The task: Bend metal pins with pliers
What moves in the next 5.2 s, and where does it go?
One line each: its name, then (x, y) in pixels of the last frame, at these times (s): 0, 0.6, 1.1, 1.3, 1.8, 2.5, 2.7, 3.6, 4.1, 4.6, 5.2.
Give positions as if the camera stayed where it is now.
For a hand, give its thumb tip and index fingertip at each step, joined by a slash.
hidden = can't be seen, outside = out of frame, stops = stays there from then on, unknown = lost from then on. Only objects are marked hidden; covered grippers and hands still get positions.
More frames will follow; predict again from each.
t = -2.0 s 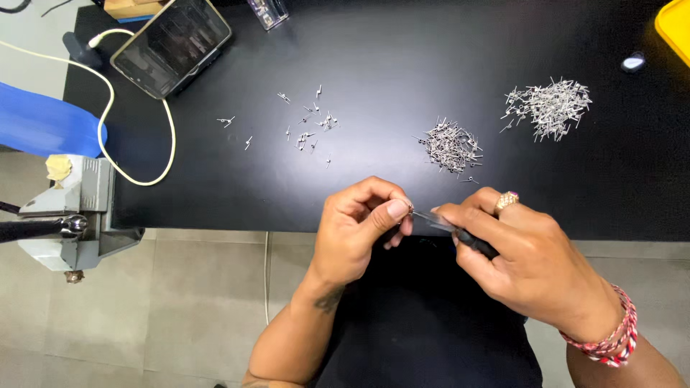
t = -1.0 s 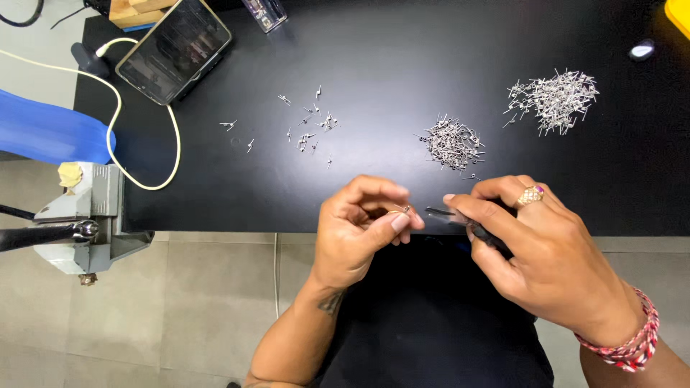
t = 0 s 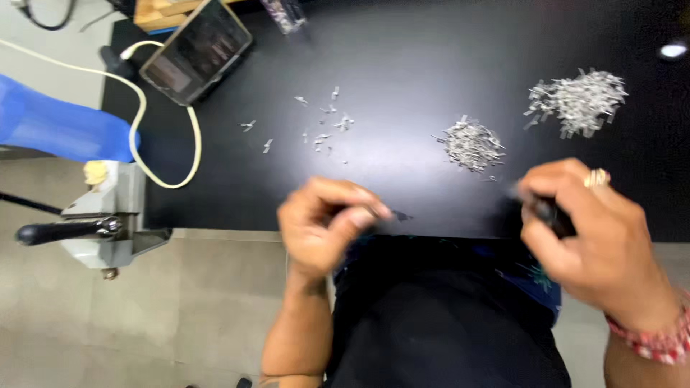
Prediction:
black-handled pliers: (542, 207) (499, 188) (544, 177) (541, 186) (533, 200) (479, 216) (478, 215) (484, 228) (484, 234) (485, 230) (483, 239)
black-handled pin tool with brass tip: (361, 216) (381, 190) (439, 223) (436, 226) (435, 223) (411, 223) (411, 224) (409, 223) (416, 232) (404, 224) (384, 232)
small metal pin: (406, 173) (383, 121) stops
small metal pin: (492, 179) (491, 193) (491, 206) (480, 215) (470, 212) (433, 193) (433, 194) (437, 206) (434, 216) (423, 213) (426, 232)
left hand: (370, 211)/(363, 202) (391, 195)/(391, 179) (462, 225)/(466, 212) (464, 223)/(468, 217) (459, 218)/(454, 206) (419, 198)/(425, 192) (420, 200)/(427, 195) (437, 224)/(428, 204) (425, 219)/(428, 217) (418, 220)/(415, 213) (412, 234)/(406, 231)
right hand: (534, 212)/(524, 191) (505, 185)/(487, 179) (499, 211)/(522, 176) (490, 219)/(514, 188) (480, 219)/(499, 199) (481, 216)/(461, 194) (478, 219)/(457, 199) (487, 231)/(462, 211) (491, 232)/(464, 214) (498, 230)/(467, 206) (488, 240)/(463, 213)

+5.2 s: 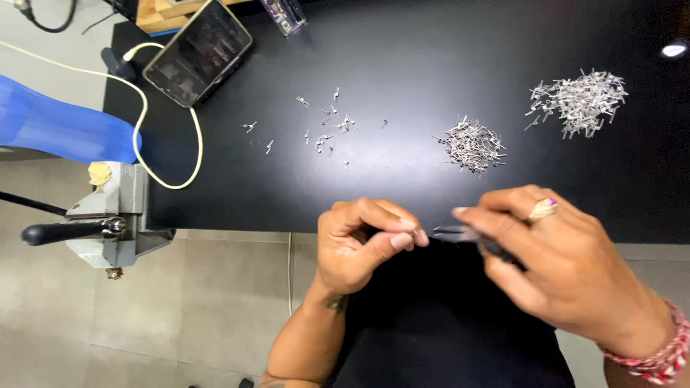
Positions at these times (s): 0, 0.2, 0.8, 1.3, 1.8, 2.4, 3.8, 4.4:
black-handled pliers: (482, 240) (534, 171) (545, 187) (574, 185) (540, 167) (556, 137) (478, 207) (486, 217)
black-handled pin tool with brass tip: (383, 234) (324, 181) (343, 170) (316, 127) (405, 211) (429, 188) (407, 225) (399, 220)
small metal pin: hidden hidden hidden hidden hidden (506, 148) (433, 188) (434, 195)
left hand: (411, 236)/(404, 233) (346, 169)/(340, 165) (363, 160)/(360, 153) (315, 134)/(313, 125) (417, 220)/(427, 203) (456, 182)/(465, 168) (418, 196)/(424, 190) (432, 213)/(426, 194)
right hand: (487, 241)/(461, 215) (533, 186)/(525, 157) (548, 192)/(525, 175) (559, 179)/(554, 166) (535, 163)/(524, 159) (514, 143)/(522, 127) (475, 210)/(457, 191) (483, 221)/(463, 201)

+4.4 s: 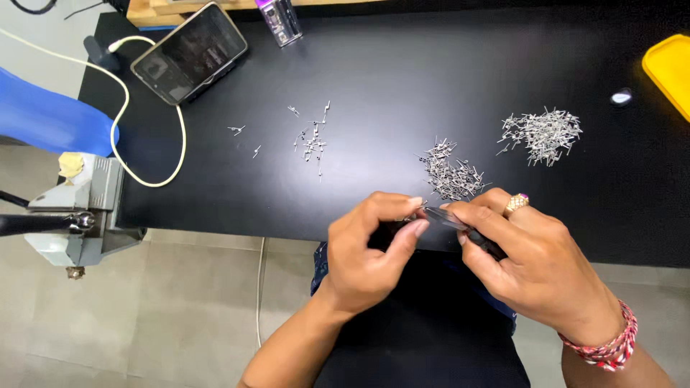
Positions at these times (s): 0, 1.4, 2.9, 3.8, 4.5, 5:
black-handled pliers: (468, 231) (457, 254) (529, 209) (474, 230) (471, 238) (474, 245)
black-handled pin tool with brass tip: (390, 228) (382, 244) (432, 232) (412, 236) (404, 226) (410, 241)
small metal pin: (423, 207) (414, 247) hidden hidden hidden hidden
small metal pin: hidden hidden (477, 224) (433, 206) (433, 213) (432, 224)
left hand: (421, 224)/(416, 206) (407, 248)/(404, 245) (459, 232)/(463, 225) (423, 211)/(426, 207) (425, 210)/(426, 213) (425, 235)/(419, 230)
right hand: (465, 234)/(448, 214) (463, 250)/(440, 229) (485, 223)/(505, 210) (470, 232)/(455, 209) (473, 243)/(452, 221) (478, 246)/(454, 226)

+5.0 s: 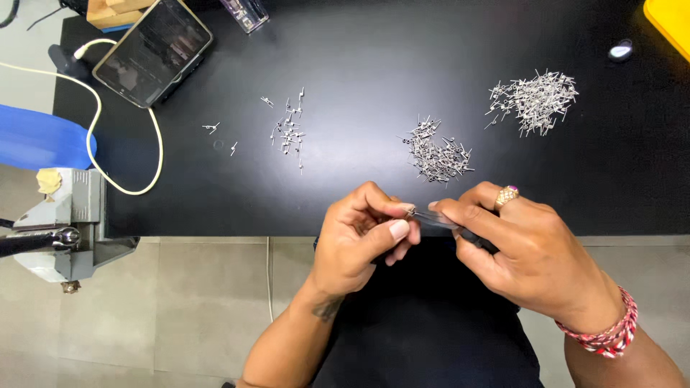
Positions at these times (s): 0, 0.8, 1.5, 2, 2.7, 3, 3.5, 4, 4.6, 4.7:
black-handled pliers: (458, 230) (447, 232) (506, 162) (483, 165) (506, 201) (476, 216) (447, 213) (455, 218) stops
black-handled pin tool with brass tip: (389, 232) (378, 230) (277, 170) (339, 193) (415, 224) (385, 222) (381, 228) (372, 212) (371, 216) (377, 225)
small metal pin: hidden hidden hidden hidden (448, 213) (403, 190) (402, 194) (406, 193) (408, 203) (409, 202)
left hand: (404, 224)/(398, 219) (395, 226)/(393, 220) (282, 144)/(285, 162) (352, 182)/(354, 183) (441, 221)/(434, 200) (392, 195)/(399, 189) (389, 199)/(395, 196) (401, 204)/(402, 186) (403, 212)/(399, 202) (407, 215)/(400, 203)
right hand: (463, 230)/(436, 211) (455, 228)/(427, 204) (501, 164)/(495, 154) (494, 164)/(473, 159) (459, 223)/(484, 206) (463, 219)/(454, 201) (447, 214)/(431, 195) (453, 219)/(439, 201) (454, 231)/(437, 209) (457, 228)/(439, 204)

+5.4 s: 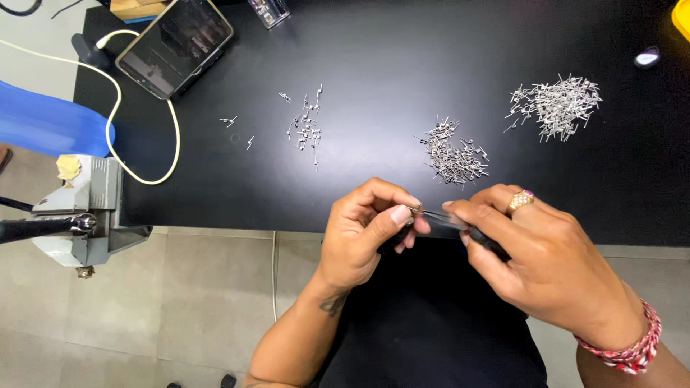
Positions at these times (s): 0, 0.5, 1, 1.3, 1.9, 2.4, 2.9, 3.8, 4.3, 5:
black-handled pliers: (466, 227) (517, 176) (479, 159) (521, 150) (501, 189) (474, 213) (451, 211) (463, 215) (460, 222) (464, 233)
black-handled pin tool with brass tip: (397, 231) (287, 179) (312, 152) (301, 138) (406, 218) (377, 220) (382, 227) (377, 223) (382, 220) (394, 229)
small metal pin: hidden hidden hidden hidden (448, 203) (407, 185) (415, 189) (417, 191) (414, 204) (413, 217)
left hand: (407, 210)/(412, 207) (290, 167)/(266, 113) (310, 161)/(307, 147) (310, 147)/(305, 134) (430, 212)/(427, 206) (387, 191)/(397, 186) (393, 196)/(401, 192) (402, 198)/(399, 195) (420, 219)/(401, 201) (410, 231)/(396, 231)
right hand: (470, 235)/(451, 210) (515, 172)/(506, 168) (498, 165)/(477, 153) (508, 145)/(508, 137) (457, 203)/(470, 189) (461, 217)/(451, 197) (445, 214)/(430, 198) (461, 218)/(445, 198) (465, 227)/(442, 209) (465, 233)/(443, 217)

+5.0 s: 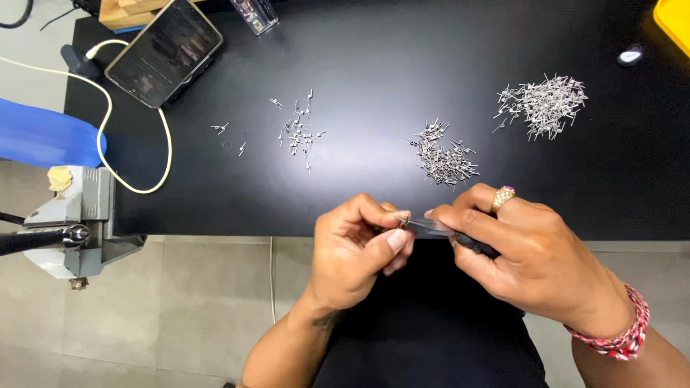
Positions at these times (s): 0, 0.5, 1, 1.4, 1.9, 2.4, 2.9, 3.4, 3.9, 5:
black-handled pliers: (455, 235) (468, 224) (443, 233) (436, 248) (512, 184) (525, 183) (547, 169) (507, 193) (469, 216) (449, 219)
black-handled pin tool with brass tip: (386, 233) (377, 236) (369, 232) (349, 252) (270, 172) (347, 193) (418, 214) (421, 219) (377, 224) (360, 216)
small metal pin: (405, 220) (397, 208) (402, 225) (389, 250) (361, 175) (339, 116) stops
small metal pin: hidden hidden hidden hidden hidden hidden (498, 173) (454, 207) (398, 189) (400, 199)
left hand: (402, 234)/(388, 234) (388, 214)/(389, 210) (388, 229)/(389, 225) (376, 252)/(373, 247) (279, 141)/(277, 156) (354, 198)/(357, 183) (441, 212)/(450, 200) (444, 215)/(440, 202) (383, 195)/(393, 190) (390, 199)/(390, 200)
right hand: (456, 234)/(434, 219) (468, 227)/(447, 209) (446, 231)/(423, 209) (442, 248)/(419, 225) (508, 181)/(495, 169) (529, 177)/(515, 174) (507, 172)/(518, 160) (467, 206)/(475, 187) (460, 218)/(444, 199) (448, 227)/(428, 205)

